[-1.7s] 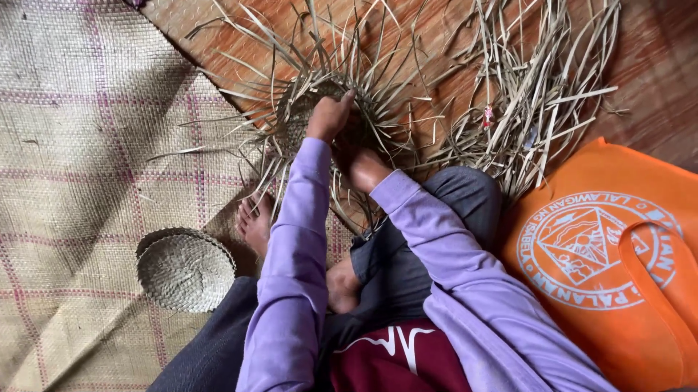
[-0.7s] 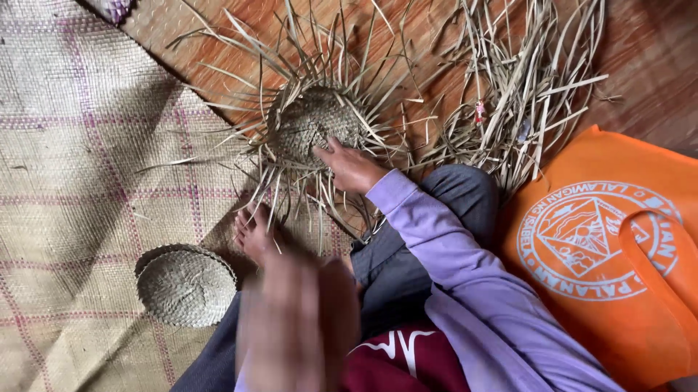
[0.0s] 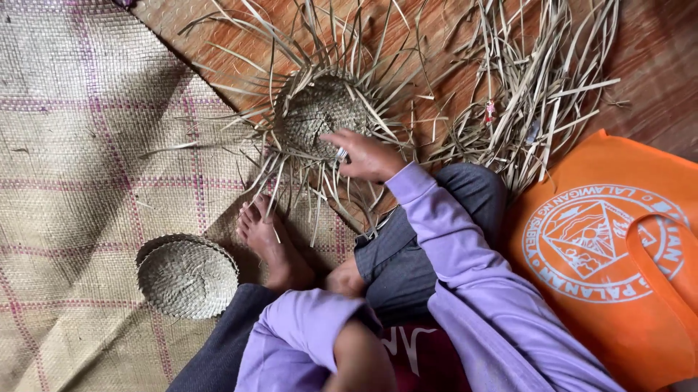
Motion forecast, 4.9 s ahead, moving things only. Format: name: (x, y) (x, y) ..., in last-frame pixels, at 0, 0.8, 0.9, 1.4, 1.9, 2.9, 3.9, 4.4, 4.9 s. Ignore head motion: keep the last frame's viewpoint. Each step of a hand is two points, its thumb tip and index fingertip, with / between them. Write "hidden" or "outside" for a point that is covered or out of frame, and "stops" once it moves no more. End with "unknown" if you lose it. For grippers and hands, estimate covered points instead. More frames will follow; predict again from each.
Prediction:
unfinished woven basket with loose strands: (322, 114) (325, 108) (327, 106) (331, 94) stops
small bottle with white and pink label: (345, 157) (403, 119) (412, 116) (353, 121) (359, 102) (339, 87) (320, 77) (359, 104) (357, 101)
left hand: (285, 203)/(262, 189) (374, 113)/(371, 88) (365, 110)/(369, 88) (359, 116)/(325, 94) (374, 117)/(326, 96) (364, 114)/(327, 97) (359, 115)/(327, 96) (375, 118)/(323, 96) (372, 115)/(323, 96)
right hand: (350, 165)/(325, 135) (381, 109)/(381, 78) (392, 101)/(388, 67) (342, 82)/(333, 80) (347, 74)/(353, 77) (328, 57)/(334, 61) (307, 48)/(314, 51) (353, 71)/(356, 76) (350, 64)/(356, 74)

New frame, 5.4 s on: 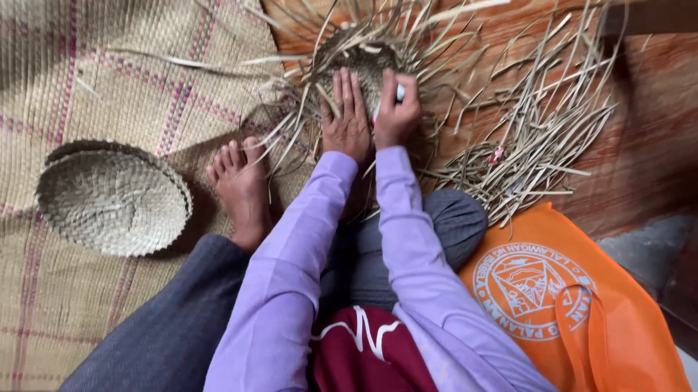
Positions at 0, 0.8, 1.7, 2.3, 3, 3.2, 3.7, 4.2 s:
small bottle with white and pink label: (386, 103) (405, 86) (383, 112) (395, 106) (411, 90) (384, 113) (384, 102) (397, 92)
left hand: (363, 112)/(351, 79) (397, 126)/(353, 79) (369, 115)/(354, 82) (389, 125)/(354, 83) (400, 130)/(353, 83) (367, 114)/(354, 80) (375, 117)/(353, 81) (398, 127)/(354, 82)
right hand: (389, 76)/(390, 83) (413, 48)/(412, 57) (386, 71)/(387, 80) (403, 70)/(402, 78) (421, 56)/(421, 67) (385, 78)/(387, 85) (391, 67)/(391, 80) (411, 60)/(408, 69)

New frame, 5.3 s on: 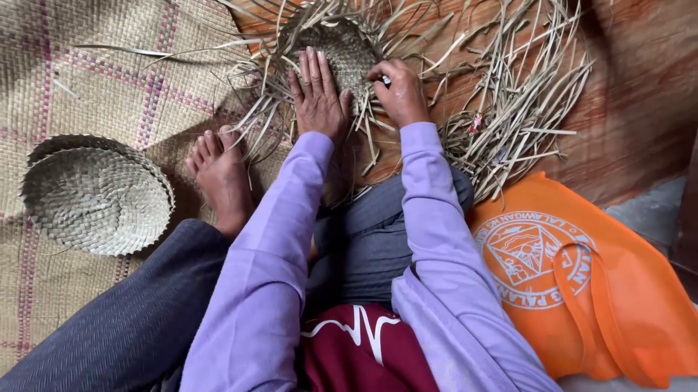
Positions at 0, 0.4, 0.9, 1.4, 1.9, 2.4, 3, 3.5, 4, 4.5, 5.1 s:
unfinished woven basket with loose strands: (328, 63) (329, 64) (329, 68) (331, 66) (334, 69) (326, 65) (327, 62) (326, 68) (322, 70) (327, 70) (338, 79)
small bottle with white and pink label: (388, 86) (389, 86) (390, 95) (401, 103) (373, 80) (366, 79) (362, 32) (360, 20) (341, 35) (361, 29) (397, 112)
left hand: (349, 88)/(318, 55) (351, 88)/(320, 54) (354, 93)/(332, 65) (358, 99)/(334, 59) (343, 112)/(334, 50) (363, 101)/(319, 46) (362, 98)/(318, 47) (358, 101)/(320, 47) (345, 89)/(319, 51) (363, 104)/(320, 52) (341, 106)/(345, 45)
right hand: (379, 83)/(371, 78) (370, 89)/(374, 83) (373, 89)/(373, 81) (377, 78)/(381, 68) (371, 48)/(374, 45) (365, 42)/(368, 47) (364, 5)/(364, 7) outside outside/(342, 3) outside (375, 85)/(372, 82)

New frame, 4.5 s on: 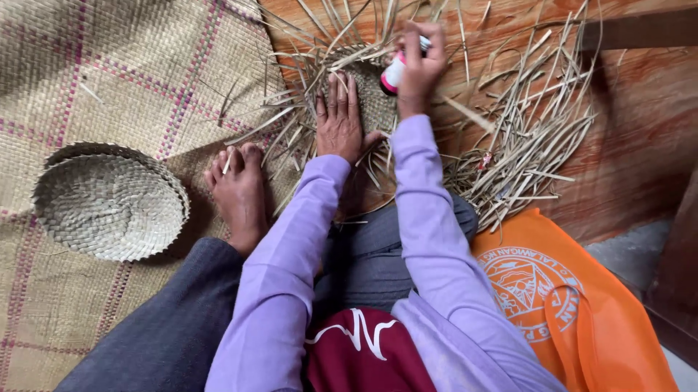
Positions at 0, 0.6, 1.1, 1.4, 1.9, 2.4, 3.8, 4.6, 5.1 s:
unfinished woven basket with loose strands: (352, 96) (361, 106) (356, 107) (354, 109) (353, 111) (352, 109) (350, 112) (356, 117) (355, 112)
small bottle with white and pink label: (399, 70) (417, 146) (415, 163) (404, 113) (390, 77) (394, 76) (392, 94) (412, 150) (400, 131)
left hand: (382, 132)/(349, 79) (360, 131)/(374, 76) (384, 129)/(364, 84) (388, 131)/(361, 83) (388, 131)/(361, 82) (390, 131)/(361, 83) (388, 134)/(350, 85) (375, 135)/(367, 85) (372, 133)/(369, 82)
right hand: (405, 27)/(405, 32) (399, 119)/(397, 114) (397, 131)/(387, 121) (405, 80)/(404, 79) (400, 39)/(397, 45) (408, 34)/(403, 43) (393, 57)/(392, 66) (396, 141)/(400, 123) (389, 128)/(392, 129)

